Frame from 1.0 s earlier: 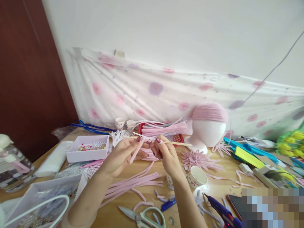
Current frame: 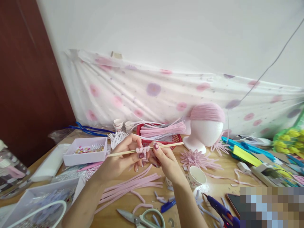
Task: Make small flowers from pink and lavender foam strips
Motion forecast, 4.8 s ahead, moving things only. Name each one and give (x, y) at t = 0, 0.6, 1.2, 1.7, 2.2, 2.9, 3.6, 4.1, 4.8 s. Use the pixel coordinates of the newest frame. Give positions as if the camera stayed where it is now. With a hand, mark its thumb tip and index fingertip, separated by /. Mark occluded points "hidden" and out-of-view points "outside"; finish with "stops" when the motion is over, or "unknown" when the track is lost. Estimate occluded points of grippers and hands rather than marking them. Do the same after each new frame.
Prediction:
thin wooden stick: (146, 149) (146, 149) (144, 164) (151, 148) (145, 145) (149, 146) (154, 145) (158, 142) (152, 143)
pink fuzzy strip: (143, 151) (143, 151) (142, 164) (143, 148) (142, 145) (147, 147) (150, 144) (157, 142) (149, 144)
left hand: (147, 152)/(140, 149) (147, 153)/(144, 148) (139, 168)/(146, 168) (146, 148)/(140, 159) (145, 147)/(148, 148) (150, 151)/(152, 143) (147, 142)/(146, 145) (150, 149)/(148, 156) (139, 139)/(141, 148)
right hand: (154, 143)/(152, 161) (152, 142)/(158, 162) (149, 163)/(158, 173) (151, 152)/(154, 161) (148, 140)/(151, 160) (154, 140)/(156, 160) (155, 140)/(155, 158) (163, 137)/(162, 152) (153, 139)/(152, 151)

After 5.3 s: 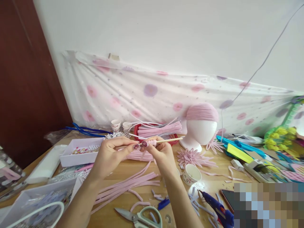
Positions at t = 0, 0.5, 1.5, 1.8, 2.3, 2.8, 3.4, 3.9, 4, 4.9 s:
thin wooden stick: (150, 143) hidden hidden (120, 176) (120, 176) (120, 176) (120, 176) (120, 176) hidden hidden
pink fuzzy strip: (150, 144) (161, 142) (144, 170) (146, 167) (145, 167) (143, 160) (148, 155) (150, 157) (150, 159) (152, 159)
right hand: (144, 141)/(146, 145) (158, 142)/(157, 144) (149, 164)/(152, 170) (148, 162)/(149, 173) (143, 161)/(145, 172) (144, 155)/(146, 170) (147, 166)/(142, 170) (159, 168)/(149, 171) (154, 170)/(155, 184) (155, 163)/(175, 179)

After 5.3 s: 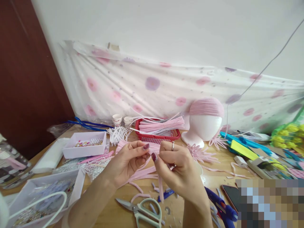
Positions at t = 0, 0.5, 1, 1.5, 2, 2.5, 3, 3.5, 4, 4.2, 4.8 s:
pink fuzzy strip: (152, 152) (151, 152) (150, 149) (154, 155) (150, 152) (152, 151) (148, 147) (145, 147) (146, 142) (149, 145) (142, 144)
left hand: (151, 148)/(145, 146) (151, 147)/(144, 148) (152, 150)/(149, 144) (151, 156)/(154, 157) (148, 147)/(144, 143) (152, 148)/(146, 146) (149, 143)/(145, 141) (146, 143)/(142, 143) (145, 141)/(142, 140) (147, 144)/(141, 139) (139, 145)/(135, 141)
right hand: (157, 156)/(176, 174) (153, 161)/(157, 172) (154, 160)/(163, 177) (159, 163)/(171, 180) (157, 163)/(170, 177) (155, 161)/(166, 174) (150, 154)/(157, 166) (148, 148)/(147, 157) (148, 148)/(148, 158) (153, 151)/(157, 166) (148, 153)/(143, 163)

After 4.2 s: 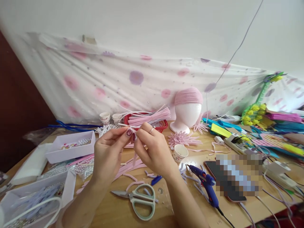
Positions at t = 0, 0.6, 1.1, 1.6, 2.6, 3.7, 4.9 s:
pink fuzzy strip: (133, 132) (126, 131) (126, 134) (132, 142) (131, 135) (133, 136) (134, 140)
left hand: (130, 131)/(125, 128) (123, 133)/(119, 129) (122, 139)/(120, 139) (130, 140)/(131, 139) (126, 137)/(126, 136) (130, 131)/(134, 128) (133, 141)/(127, 139)
right hand: (137, 137)/(142, 148) (131, 139)/(129, 148) (133, 142)/(127, 150) (138, 134)/(142, 148) (139, 129)/(139, 137) (136, 124)/(140, 136) (138, 126)/(143, 137)

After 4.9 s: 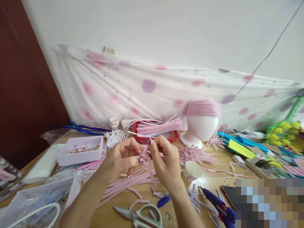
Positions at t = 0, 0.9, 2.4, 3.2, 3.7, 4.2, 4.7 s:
pink fuzzy strip: (145, 157) (140, 145) (147, 156) (148, 160) (131, 139) (127, 138) (135, 142)
left hand: (144, 159)/(138, 155) (140, 146)/(136, 143) (143, 150)/(143, 150) (147, 156)/(147, 158) (133, 135)/(130, 134) (123, 134)/(112, 138) (131, 143)/(118, 154)
right hand: (150, 142)/(155, 155) (147, 152)/(144, 155) (151, 136)/(154, 153) (157, 133)/(161, 147) (152, 141)/(147, 152) (137, 157)/(132, 169) (142, 153)/(143, 143)

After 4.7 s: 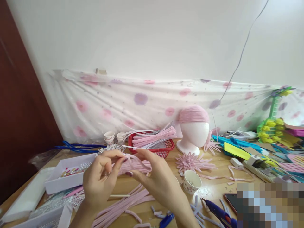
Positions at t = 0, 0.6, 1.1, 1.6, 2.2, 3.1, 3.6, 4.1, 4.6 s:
pink fuzzy strip: (128, 157) (121, 165) (123, 161) (134, 165) (133, 160) stops
left hand: (123, 159)/(109, 173) (120, 158)/(123, 164) (124, 148)/(122, 152) (133, 163)/(143, 164) (124, 161)/(136, 154) (126, 165)/(129, 152) (125, 166)/(125, 150) (127, 170)/(129, 160) (128, 164)/(114, 160)
right hand: (135, 168)/(137, 157) (135, 171)/(132, 182) (125, 175)/(131, 192) (137, 172)/(132, 169) (137, 160)/(138, 166) (139, 166)/(135, 177) (138, 169)/(132, 181) (136, 167)/(135, 181) (138, 169)/(140, 180)

